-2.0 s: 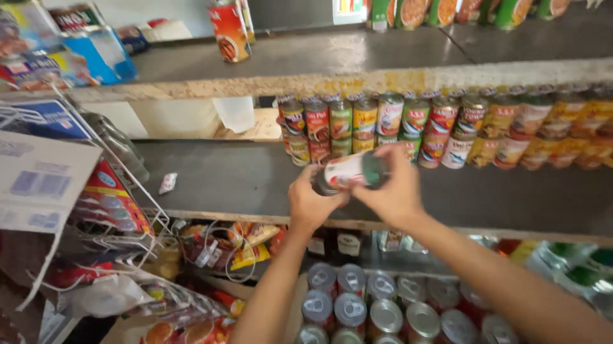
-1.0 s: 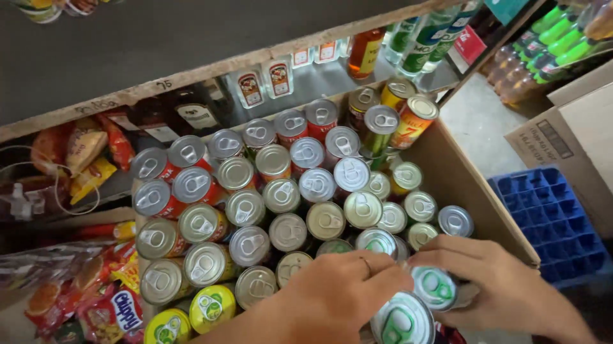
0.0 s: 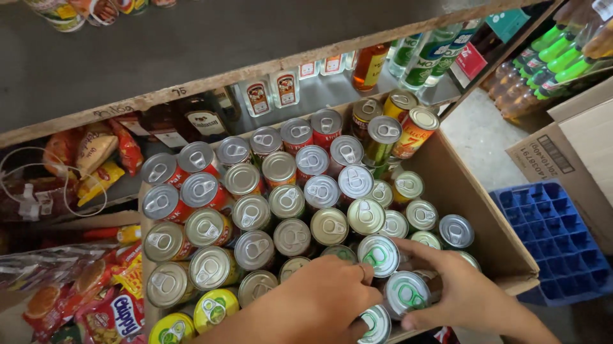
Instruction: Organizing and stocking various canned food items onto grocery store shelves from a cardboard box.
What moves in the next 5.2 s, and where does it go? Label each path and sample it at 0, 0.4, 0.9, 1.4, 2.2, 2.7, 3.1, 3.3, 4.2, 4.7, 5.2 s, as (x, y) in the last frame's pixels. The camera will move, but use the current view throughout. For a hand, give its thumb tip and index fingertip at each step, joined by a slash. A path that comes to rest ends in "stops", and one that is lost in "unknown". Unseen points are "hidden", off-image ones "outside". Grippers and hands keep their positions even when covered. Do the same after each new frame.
white Century tuna can with green pull tab: (374, 325) (364, 311) (356, 300) stops
dark-label can with gold lid: outside outside outside outside outside outside outside outside (446, 167) (423, 158) (418, 159)
yellowish-label can with silver lid: outside outside outside outside hidden hidden (24, 16) (45, 24) (409, 173) (403, 157) (391, 175)
left hand: (360, 333)/(368, 309) (355, 324)/(373, 293) (344, 300)/(353, 254) (104, 59)/(77, 48) outside (62, 10)/outside (72, 24)/(37, 5) (98, 39)/(46, 15) (398, 201)/(396, 162) (381, 190)/(388, 155) (382, 197)/(384, 150)
right hand: (406, 332)/(384, 239) (416, 337)/(386, 240) (429, 297)/(393, 207) (200, 114)/(165, 42) outside outside (52, 51)/outside (138, 62)/outside (427, 186)/(433, 157) (415, 183)/(414, 148) (409, 184)/(406, 148)

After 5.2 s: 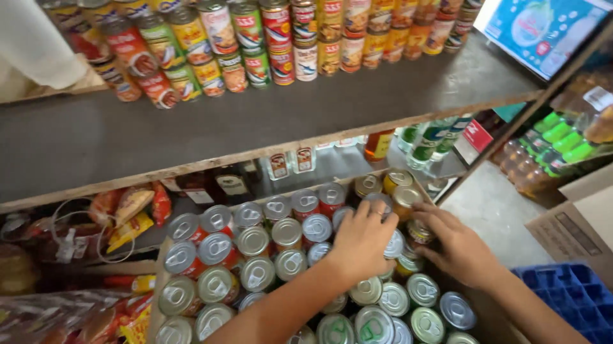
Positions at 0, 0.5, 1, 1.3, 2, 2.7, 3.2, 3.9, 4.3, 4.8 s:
yellowish-label can with silver lid: (392, 245) (385, 248) hidden hidden hidden (342, 241) stops
white Century tuna can with green pull tab: (219, 29) (219, 29) (219, 29) (219, 29) (248, 61) (396, 168) (444, 264) (428, 253) stops
green Fresca tuna can: (233, 73) (233, 73) (233, 73) (226, 75) (225, 69) (328, 165) (414, 282) (392, 257) (393, 261) (392, 262)
left hand: (390, 264)/(390, 219) (398, 271)/(389, 217) (250, 105)/(231, 90) (248, 79)/(213, 67) (241, 80)/(215, 64) (349, 169)/(320, 125) (419, 307)/(421, 263) (397, 282)/(394, 249) (403, 289)/(396, 245) (408, 286)/(394, 247)
right hand: (416, 253)/(410, 218) (410, 241)/(405, 206) (274, 115)/(259, 73) (226, 55)/(208, 7) (250, 84)/(265, 63) (403, 180)/(412, 137) (441, 287)/(435, 239) (425, 279)/(440, 240) (424, 282)/(443, 244) (422, 271)/(438, 235)

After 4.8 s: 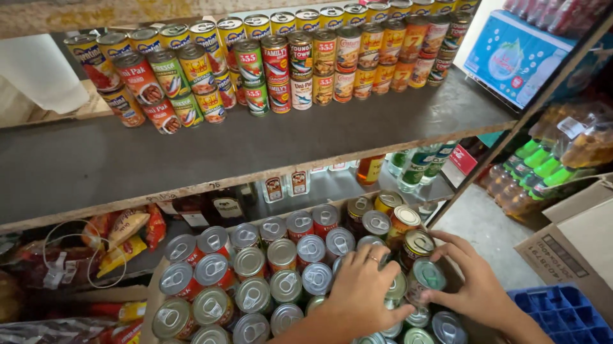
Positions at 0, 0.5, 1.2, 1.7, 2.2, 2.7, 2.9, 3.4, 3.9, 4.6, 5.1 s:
green Fresca tuna can: (394, 288) (384, 275) stops
dark Young's Town sardine can: (301, 54) (301, 54) (303, 60) (353, 120) (425, 156) (488, 327) (460, 326) (421, 303) (427, 302) (421, 306) hidden
white Uni Pak fish can: (302, 93) (302, 93) (295, 85) (301, 84) (317, 117) (419, 283) (428, 331) (402, 322) (405, 323) (389, 321) hidden
left hand: (409, 312)/(394, 272) (355, 151)/(346, 145) (316, 110)/(296, 87) (320, 115)/(299, 81) (331, 124)/(309, 100) (437, 323)/(430, 258) outside/(439, 313) (395, 343)/(405, 314) outside/(404, 316) (361, 262)/(356, 231) (202, 119)/(183, 107)
right hand: (422, 297)/(436, 260) (371, 159)/(375, 138) (305, 79)/(301, 59) (352, 135)/(370, 117) (428, 174)/(450, 145) outside/(474, 292) outside/(444, 302) (416, 328)/(421, 276) (429, 330)/(445, 305) (388, 253)/(395, 226) (246, 145)/(252, 122)

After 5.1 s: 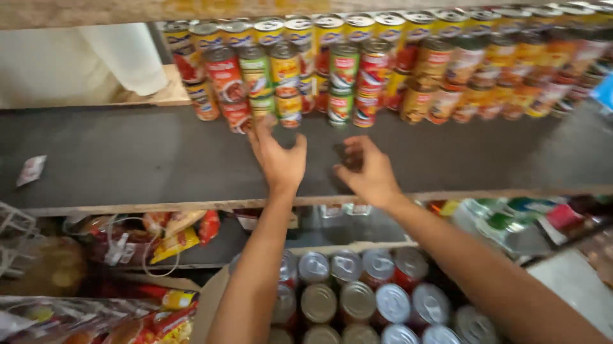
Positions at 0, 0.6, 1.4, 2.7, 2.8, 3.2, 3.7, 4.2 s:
red Uni Pak squid can: (226, 75) (238, 74) (280, 158) (282, 241) (281, 246) (277, 268) outside outside
red Uni Pak squid can: (238, 116) (243, 105) (282, 228) (245, 245) (244, 247) (235, 270) outside outside
left hand: (298, 133)/(283, 120) (257, 101)/(227, 77) (295, 215)/(274, 172) (255, 272)/(247, 230) (254, 272)/(246, 230) (248, 297)/(237, 252) outside outside
right hand: (337, 168)/(347, 143) (278, 146)/(283, 129) (260, 177)/(277, 146) (290, 270)/(281, 225) (288, 273)/(280, 227) (286, 298)/(277, 244) outside outside

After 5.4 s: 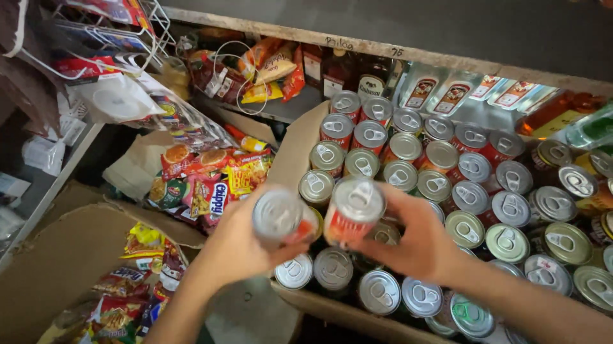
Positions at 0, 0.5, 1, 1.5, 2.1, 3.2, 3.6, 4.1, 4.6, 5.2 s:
red Uni Pak squid can: (353, 210) (354, 222) (364, 218) stops
red Uni Pak squid can: (284, 219) (300, 217) (312, 215) stops
green Fresca sardine can: outside outside outside outside outside (480, 222) (448, 235) (448, 239) (448, 241) (396, 170)
green Fresca sardine can: outside outside outside outside outside (418, 228) (404, 219) (405, 221) (409, 215) (347, 141)
left hand: (307, 254)/(292, 207) (312, 251)/(309, 198) (268, 169)/(290, 131) outside outside (418, 264)/(437, 213) (402, 246)/(421, 196) (403, 252)/(420, 197) (408, 246)/(430, 193) (342, 167)/(368, 123)
right hand: (350, 251)/(349, 201) (355, 254)/(357, 198) (399, 239)/(374, 166) outside outside (476, 257)/(474, 190) (443, 265)/(447, 201) (445, 273)/(446, 206) (443, 282)/(435, 208) (388, 205)/(393, 152)

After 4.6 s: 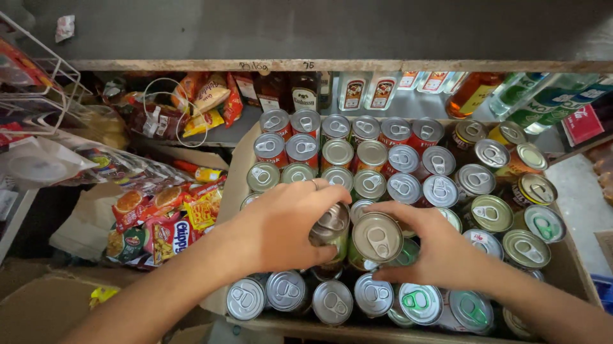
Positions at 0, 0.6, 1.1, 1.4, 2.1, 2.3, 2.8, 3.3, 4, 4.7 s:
green Fresca sardine can: (375, 241) (316, 183) (291, 189) (295, 189) (295, 202) stops
green Fresca sardine can: (329, 227) (259, 168) (245, 194) (247, 196) (244, 208) stops
yellow-label sardine can: outside outside outside outside outside outside outside outside (322, 118) (297, 164)
yellow-label sardine can: outside outside outside outside outside outside outside (304, 22) (249, 130) (243, 165)
left hand: (334, 256)/(344, 202) (260, 194)/(276, 146) (230, 219)/(262, 176) (242, 225)/(266, 189) (236, 136)/(255, 117) (286, 56)/(293, 22) outside outside (248, 147)/(252, 108) (240, 188)/(261, 151)
right hand: (378, 280)/(361, 211) (316, 218)/(312, 166) (308, 224)/(284, 177) (311, 227)/(290, 182) (339, 153)/(317, 116) (365, 55)/(370, 2) outside outside (331, 139)/(309, 75) (312, 190)/(294, 151)

